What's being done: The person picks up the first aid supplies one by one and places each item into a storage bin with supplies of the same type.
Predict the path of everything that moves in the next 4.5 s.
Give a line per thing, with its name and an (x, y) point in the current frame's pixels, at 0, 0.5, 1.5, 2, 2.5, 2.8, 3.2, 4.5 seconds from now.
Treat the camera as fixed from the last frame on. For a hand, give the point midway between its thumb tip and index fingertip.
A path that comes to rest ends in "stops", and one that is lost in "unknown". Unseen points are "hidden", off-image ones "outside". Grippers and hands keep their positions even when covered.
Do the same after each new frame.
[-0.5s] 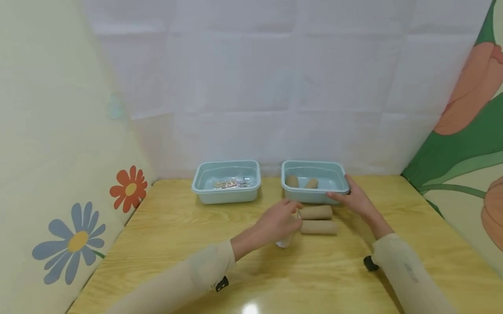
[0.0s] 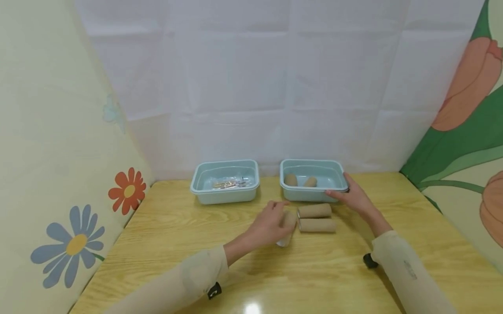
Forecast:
brown bandage roll: (288, 228) (288, 228) (287, 228) (287, 218) (291, 201) (293, 189) (299, 177) (312, 172)
left hand: (274, 212) (268, 217) (269, 222) (271, 214) (274, 195) (276, 183) (282, 172) (294, 175)

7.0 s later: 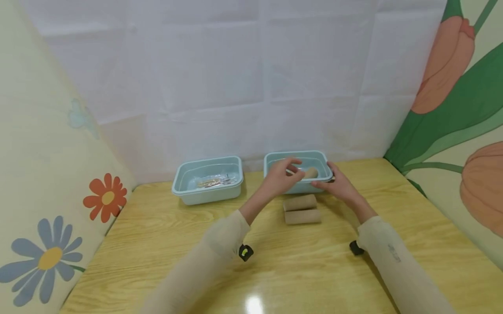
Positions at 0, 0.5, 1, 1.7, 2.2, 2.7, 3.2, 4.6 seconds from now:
brown bandage roll: (303, 216) (303, 216) (303, 216) (303, 216) (305, 217) (306, 217) (305, 218) (305, 203)
left hand: (287, 167) (286, 184) (291, 201) (294, 212) (290, 213) (287, 215) (287, 215) (286, 203)

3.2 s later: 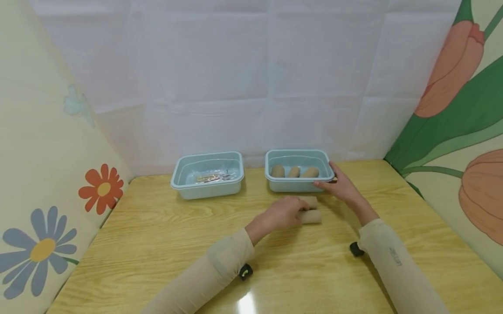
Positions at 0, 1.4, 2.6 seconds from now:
brown bandage roll: (307, 217) (307, 202) (291, 164)
left hand: (288, 213) (287, 201) (272, 165)

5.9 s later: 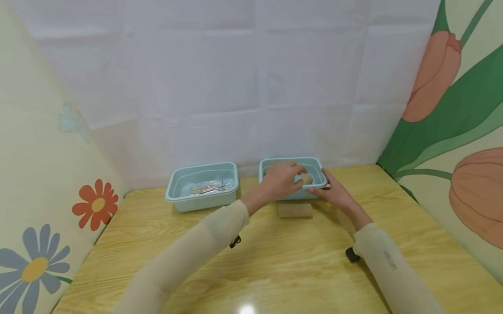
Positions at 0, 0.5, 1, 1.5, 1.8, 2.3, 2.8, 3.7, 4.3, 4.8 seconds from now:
brown bandage roll: (295, 210) (295, 210) (295, 210) (302, 211) (301, 210) (300, 210) (300, 210) (302, 206) (303, 204) (302, 196)
left hand: (288, 177) (288, 201) (288, 206) (283, 206) (282, 207) (282, 207) (281, 206) (283, 204) (282, 201) (282, 193)

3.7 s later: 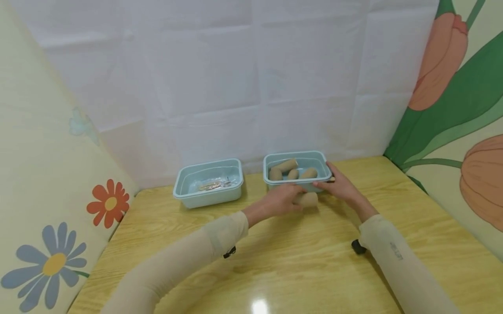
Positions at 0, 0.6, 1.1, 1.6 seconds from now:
brown bandage roll: (305, 200) (306, 198) (305, 190) (304, 176)
left hand: (288, 199) (286, 196) (286, 188) (283, 176)

